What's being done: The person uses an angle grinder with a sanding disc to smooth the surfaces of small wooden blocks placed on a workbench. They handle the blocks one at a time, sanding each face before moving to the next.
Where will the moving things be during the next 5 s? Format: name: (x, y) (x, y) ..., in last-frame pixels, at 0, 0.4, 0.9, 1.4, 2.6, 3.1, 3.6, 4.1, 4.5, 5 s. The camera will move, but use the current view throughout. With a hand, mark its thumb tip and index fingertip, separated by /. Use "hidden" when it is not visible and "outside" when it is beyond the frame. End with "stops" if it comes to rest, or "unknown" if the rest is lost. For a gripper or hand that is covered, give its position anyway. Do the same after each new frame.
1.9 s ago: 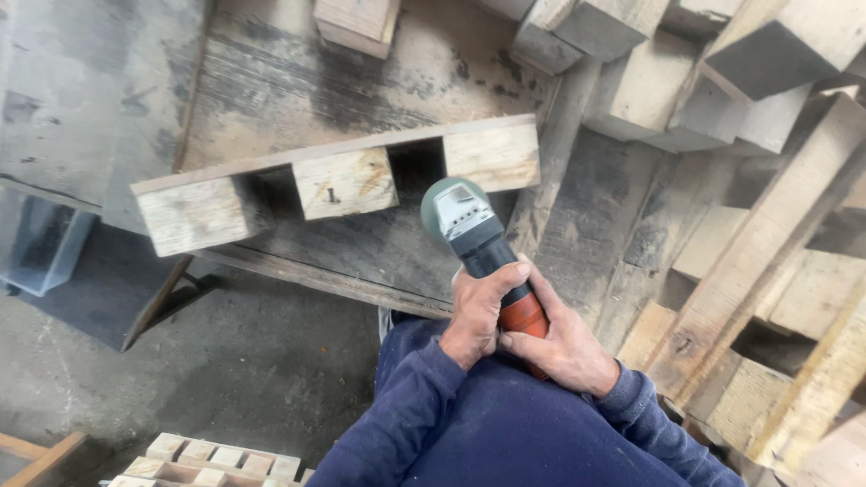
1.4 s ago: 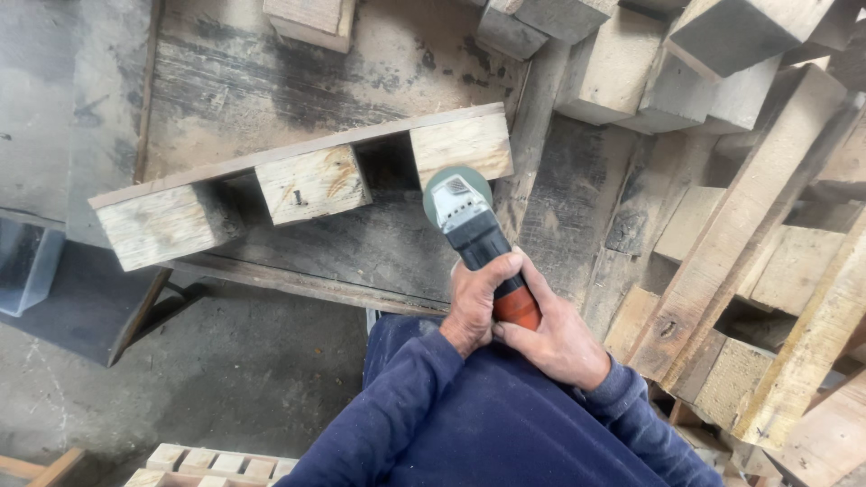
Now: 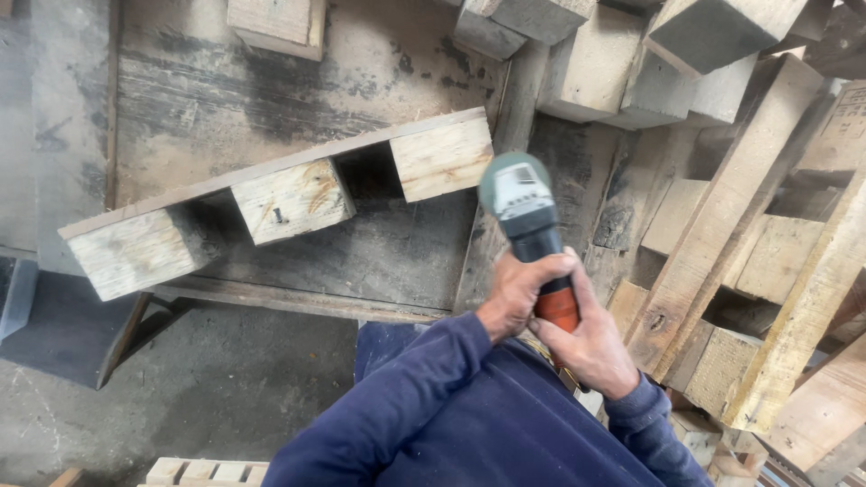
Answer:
orange and grey angle grinder: (539, 249) (472, 242) (526, 230) (541, 211) (533, 217) (516, 242) (479, 249) (477, 245) (505, 271) (508, 260)
left hand: (570, 264)/(561, 253) (491, 239)/(489, 233) (551, 232)/(543, 226) (567, 213)/(557, 207) (564, 220)/(554, 219) (541, 231)/(533, 224) (494, 235)/(490, 232) (497, 234)/(496, 234) (530, 271)/(518, 261) (538, 265)/(519, 251)
right hand: (537, 324)/(578, 246) (492, 311)/(504, 224) (533, 295)/(558, 216) (543, 273)/(575, 201) (544, 286)/(570, 216) (523, 303)/(544, 220) (495, 305)/(506, 221) (487, 303)/(506, 224) (500, 329)/(533, 261) (499, 325)/(531, 260)

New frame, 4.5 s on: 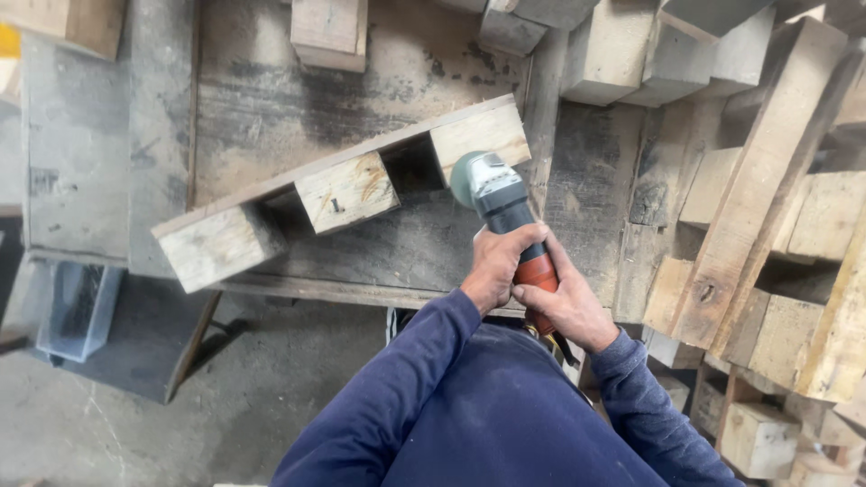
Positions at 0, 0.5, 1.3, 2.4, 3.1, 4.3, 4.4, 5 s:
orange and grey angle grinder: (517, 235) (520, 224) (553, 214) (548, 218) (409, 285) (349, 288) (346, 287) (335, 268)
left hand: (541, 231)/(530, 226) (547, 223)/(529, 215) (580, 213)/(563, 203) (575, 217)/(558, 207) (429, 287)/(419, 272) (356, 287)/(362, 275) (353, 288)/(360, 277) (340, 265)/(352, 259)
right hand: (516, 290)/(545, 225) (516, 288)/(544, 226) (541, 265)/(575, 206) (541, 275)/(573, 214) (413, 347)/(438, 272) (346, 346)/(386, 274) (342, 347)/(384, 274) (336, 327)/(374, 252)

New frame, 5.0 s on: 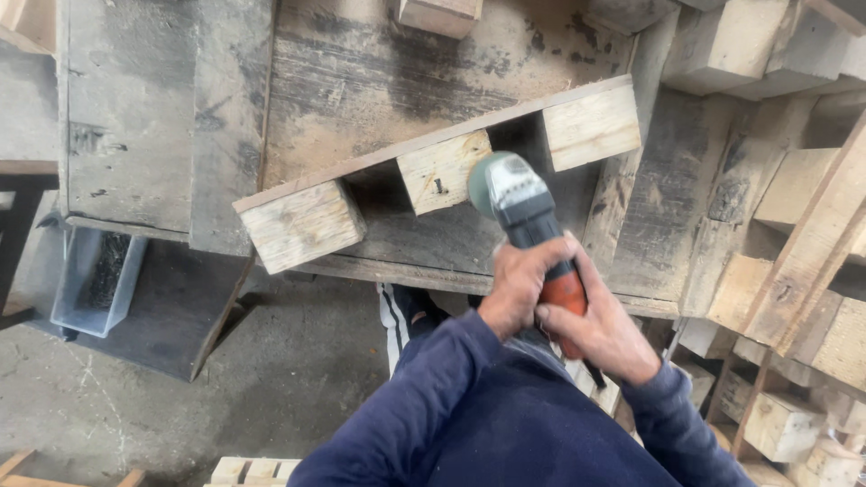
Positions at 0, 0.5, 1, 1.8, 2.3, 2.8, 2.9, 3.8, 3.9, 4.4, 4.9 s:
orange and grey angle grinder: (541, 249) (533, 237) (546, 259) (451, 325) (529, 295) (498, 314) (445, 325) (359, 331) (362, 338) (411, 362) (564, 321)
left hand: (568, 247)/(560, 242) (559, 238)/(552, 235) (570, 258)/(564, 250) (477, 336)/(472, 315) (558, 302)/(542, 285) (527, 326)/(517, 305) (463, 331)/(457, 311) (369, 332)/(371, 310) (374, 344)/(372, 322) (429, 385)/(425, 348) (596, 359)/(578, 304)
right hand: (547, 313)/(576, 238) (540, 307)/(568, 230) (547, 323)/(578, 250) (448, 395)/(482, 316) (527, 354)/(563, 283) (502, 383)/(532, 300) (453, 393)/(475, 306) (366, 402)/(402, 309) (367, 409)/(404, 319) (403, 436)/(447, 350) (534, 345)/(572, 301)

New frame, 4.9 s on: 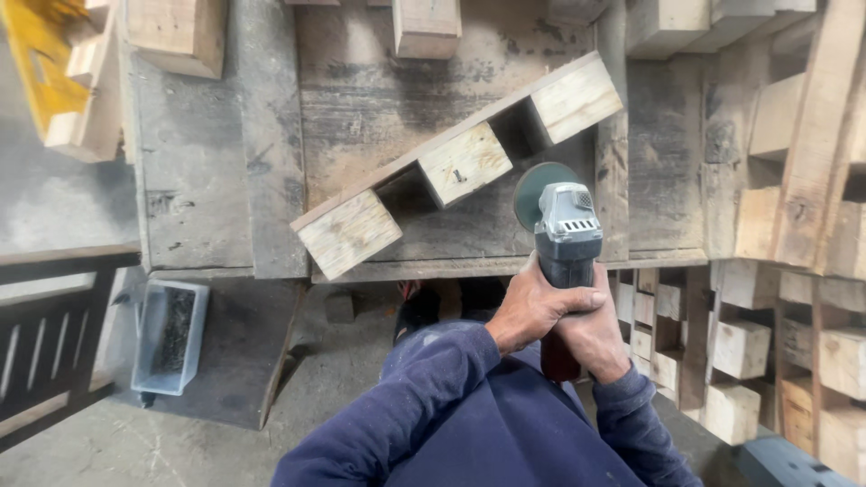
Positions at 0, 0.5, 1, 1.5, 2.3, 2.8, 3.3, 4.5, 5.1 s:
orange and grey angle grinder: (566, 275) (582, 223) (586, 185) (778, 101) (805, 80) (782, 89) (788, 105) (646, 105) (559, 148)
wooden plank with three blocks: (461, 158) (461, 158) (461, 158) (461, 158) (461, 158) (461, 158) (464, 167) (408, 158) (417, 193)
left hand: (599, 296)/(575, 257) (609, 213)/(587, 208) (613, 168)/(600, 173) (786, 208)/(746, 133) (784, 174)/(759, 132) (634, 109)/(588, 67) (615, 102)/(604, 5) (334, 266)/(296, 239) (369, 263)/(289, 201)
right hand: (544, 304)/(571, 258) (570, 249)/(587, 197) (580, 207)/(588, 157) (769, 125)/(760, 104) (817, 90)/(764, 103) (786, 101)/(739, 116) (794, 109)/(747, 117) (648, 129)/(618, 131) (558, 174)/(544, 169)

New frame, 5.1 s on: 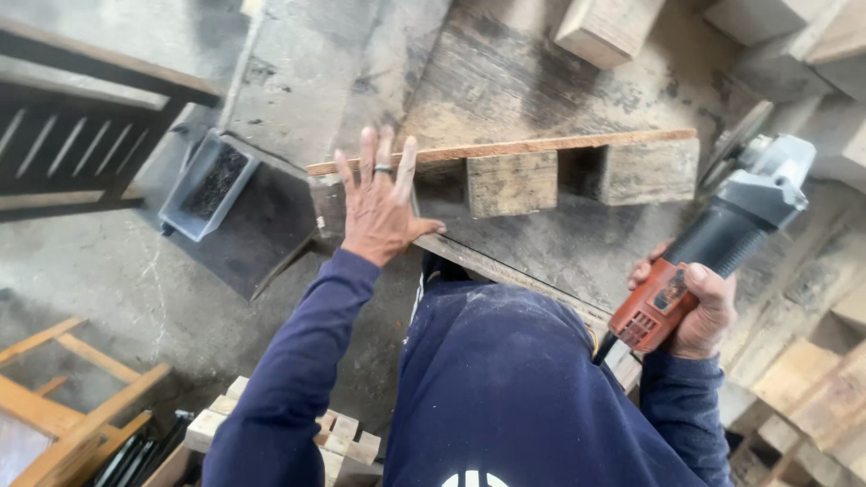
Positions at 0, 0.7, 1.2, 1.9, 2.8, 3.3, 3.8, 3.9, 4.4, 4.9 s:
orange and grey angle grinder: (709, 246) (785, 303) (825, 291) (798, 336) (775, 290) (609, 266) (600, 195) (604, 175) (525, 243) (550, 292)
wooden plank with three blocks: (510, 179) (587, 148) (594, 172) (585, 177) (552, 161) stops
left hand: (444, 232)/(406, 137) (564, 204)/(569, 107) (555, 214)/(565, 130) (583, 242)/(597, 141) (599, 235)/(597, 233) unknown
right hand: (695, 273)/(675, 251) (775, 328)/(742, 301) (804, 319)/(784, 291) (783, 352)/(760, 323) (743, 316)/(763, 272) (599, 309)/(601, 257) (555, 263)/(558, 234) (552, 259)/(556, 232) (513, 279)/(523, 252) (525, 327)/(550, 276)

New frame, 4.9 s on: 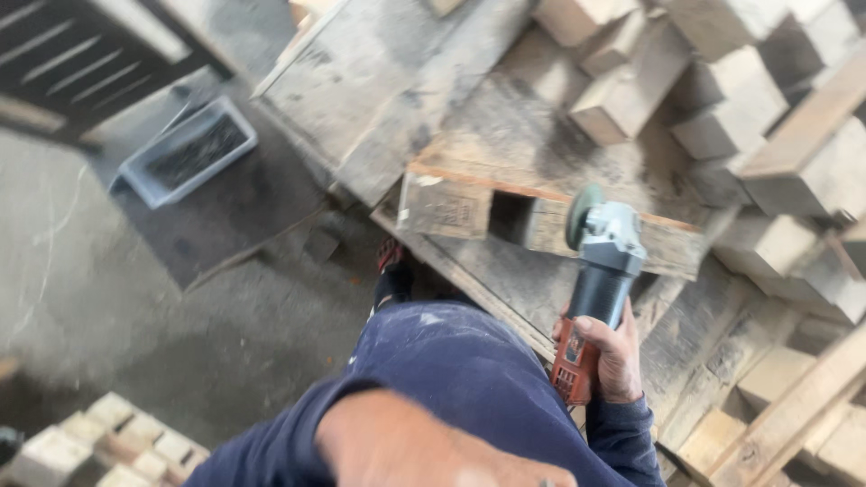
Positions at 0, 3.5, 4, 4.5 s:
orange and grey angle grinder: (598, 295) hidden hidden (543, 233)

